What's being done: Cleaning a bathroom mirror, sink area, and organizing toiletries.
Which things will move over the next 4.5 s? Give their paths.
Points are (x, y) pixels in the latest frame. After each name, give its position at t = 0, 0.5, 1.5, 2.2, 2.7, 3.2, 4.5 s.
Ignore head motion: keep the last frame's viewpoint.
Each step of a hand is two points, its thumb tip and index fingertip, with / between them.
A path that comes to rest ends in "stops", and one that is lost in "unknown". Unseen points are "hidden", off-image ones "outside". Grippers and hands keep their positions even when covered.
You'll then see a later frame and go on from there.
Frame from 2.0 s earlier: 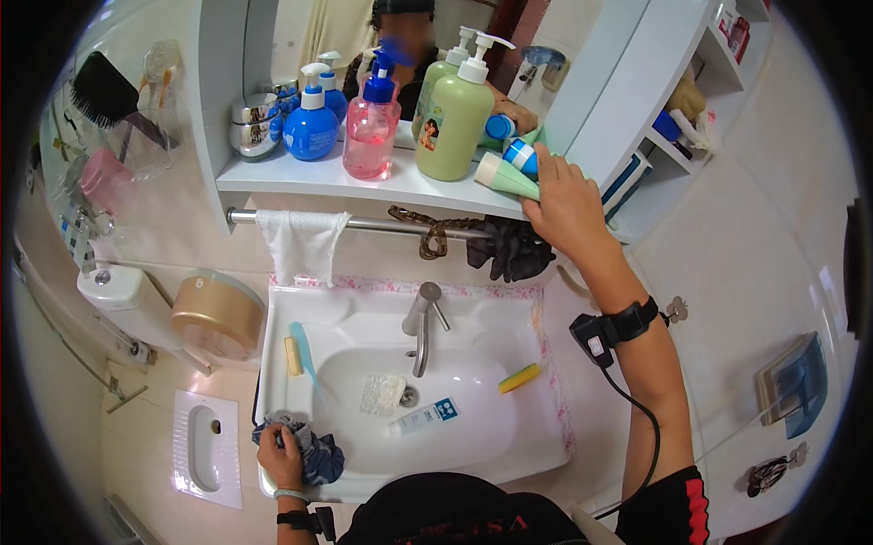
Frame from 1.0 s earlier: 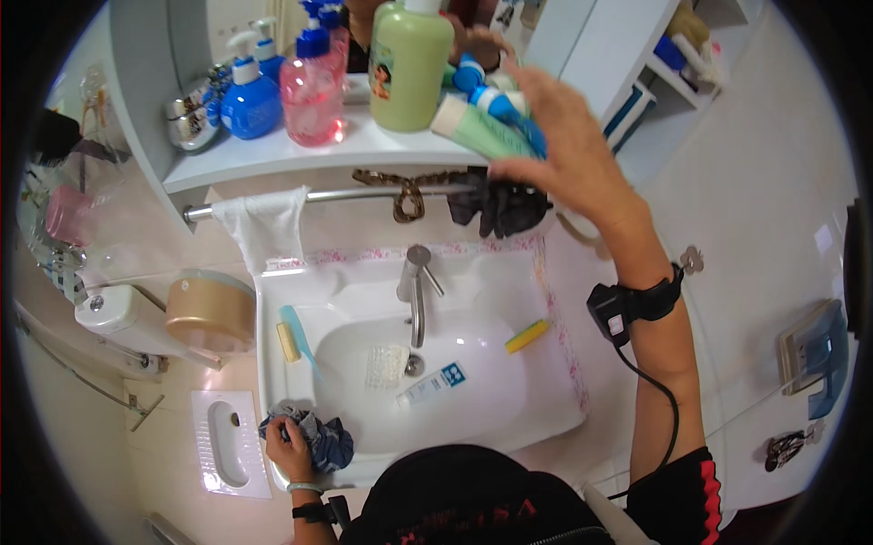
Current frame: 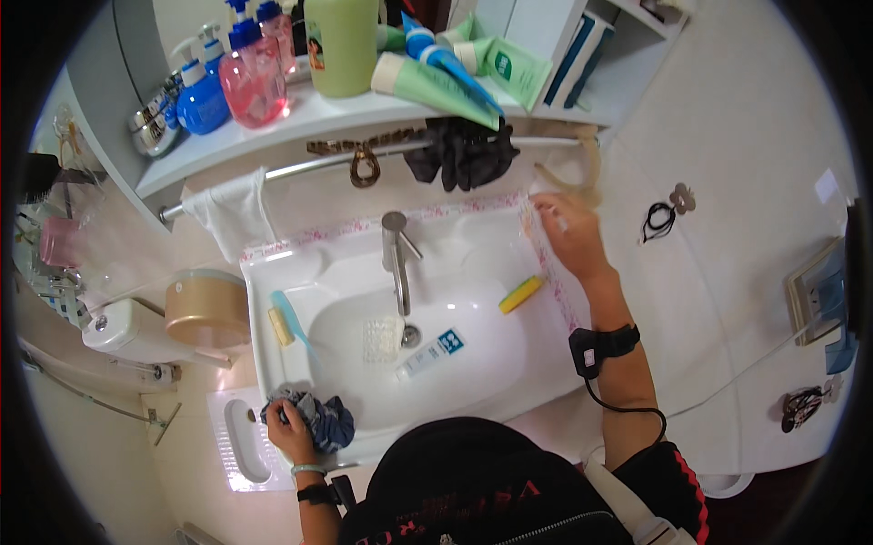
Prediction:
white tube with teal label: (431, 354) (431, 354) (418, 368) (407, 343) (454, 245) (463, 261) (463, 261)
small pale yellow bottle: (280, 326) (280, 326) (280, 326) (280, 326) (280, 326) (280, 326) (296, 239)
right hand: (546, 221)/(537, 204) (520, 302)/(517, 281) (436, 380)/(421, 359) (425, 350)/(404, 329) (463, 257)/(455, 232) (382, 372)/(379, 365) (299, 264)/(284, 199)

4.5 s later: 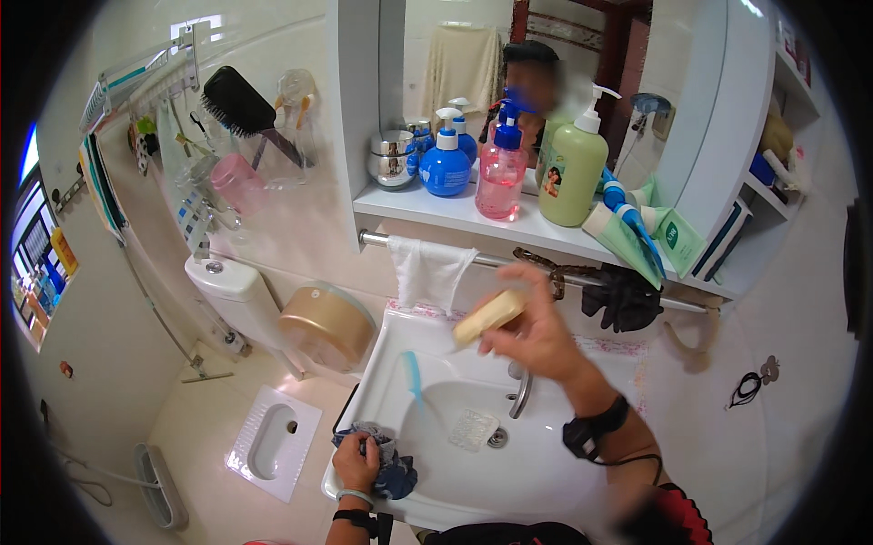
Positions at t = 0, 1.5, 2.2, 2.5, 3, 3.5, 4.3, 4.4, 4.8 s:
small pale yellow bottle: (488, 317) (520, 188) (516, 204) stops
white soap bar: (476, 431) (476, 431) (476, 431) (473, 426) (479, 432) (456, 434) (466, 447) (467, 449) (477, 447)
clear plastic soap dish: (472, 431) (472, 431) (472, 431) (468, 427) (475, 432) (449, 436) (473, 466) stops
right hand: (481, 337)/(491, 283) (509, 208)/(521, 193) (467, 436)/(458, 428) (462, 438)/(462, 433) (483, 432)/(500, 428) (452, 434)/(475, 421) (471, 460)/(469, 438) (475, 461)/(473, 439) (482, 456)/(479, 439)

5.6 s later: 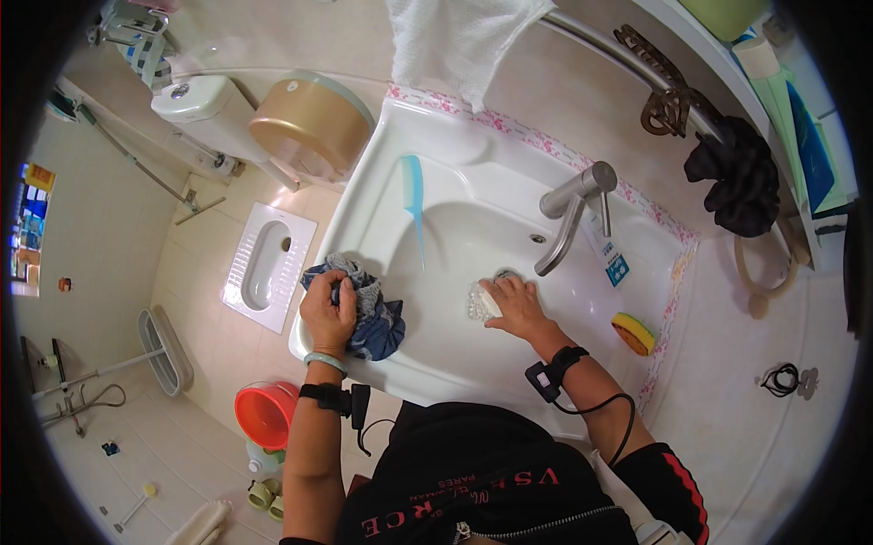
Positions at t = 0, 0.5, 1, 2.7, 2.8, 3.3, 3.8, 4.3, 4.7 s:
blue-grey cloth: (367, 311) (367, 311) hidden (365, 312) (367, 312) (383, 317) (500, 309) (492, 305) (500, 304)
white soap bar: (490, 301) (493, 310) (489, 304) (497, 193) stops
clear plastic soap dish: (480, 302) (482, 305) (483, 305) (499, 189) stops
metal faucet lever: (604, 213) (604, 213) (604, 213) (604, 213) (604, 213) (598, 202) (588, 203) stops
right hand: (490, 324)/(483, 284) (494, 336)/(488, 287) (496, 330)/(490, 287) (482, 245)/(484, 210) (487, 254)/(490, 222) (597, 195)/(588, 231) (589, 203)/(568, 223) (499, 263)/(483, 257) (507, 267)/(488, 277)

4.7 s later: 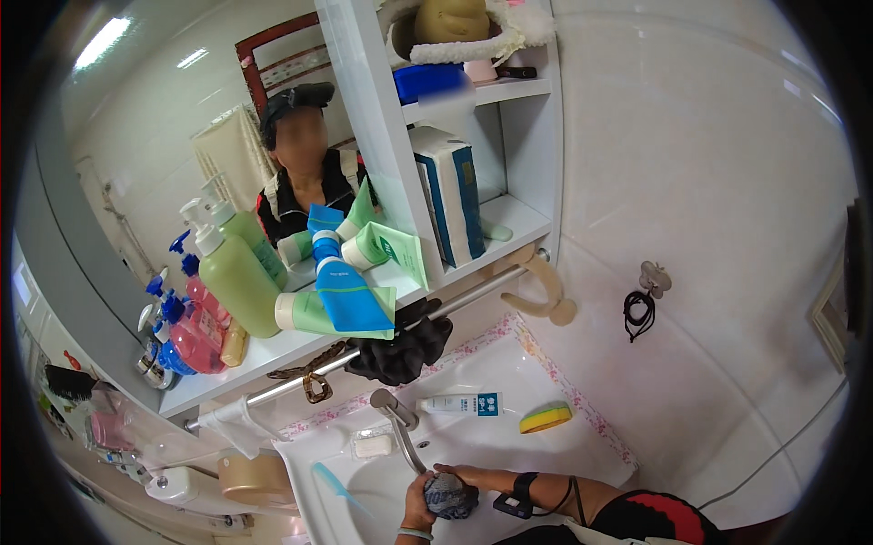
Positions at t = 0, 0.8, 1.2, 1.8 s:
blue-grey cloth: (450, 495) (442, 476) (437, 485) (453, 488)
left hand: (426, 474)/(436, 475) (439, 476)/(453, 466) (429, 481)/(442, 473) (419, 465)/(433, 464)
right hand: (435, 470)/(434, 484) (449, 469)/(453, 467) (439, 485)/(440, 481) (448, 482)/(450, 461)

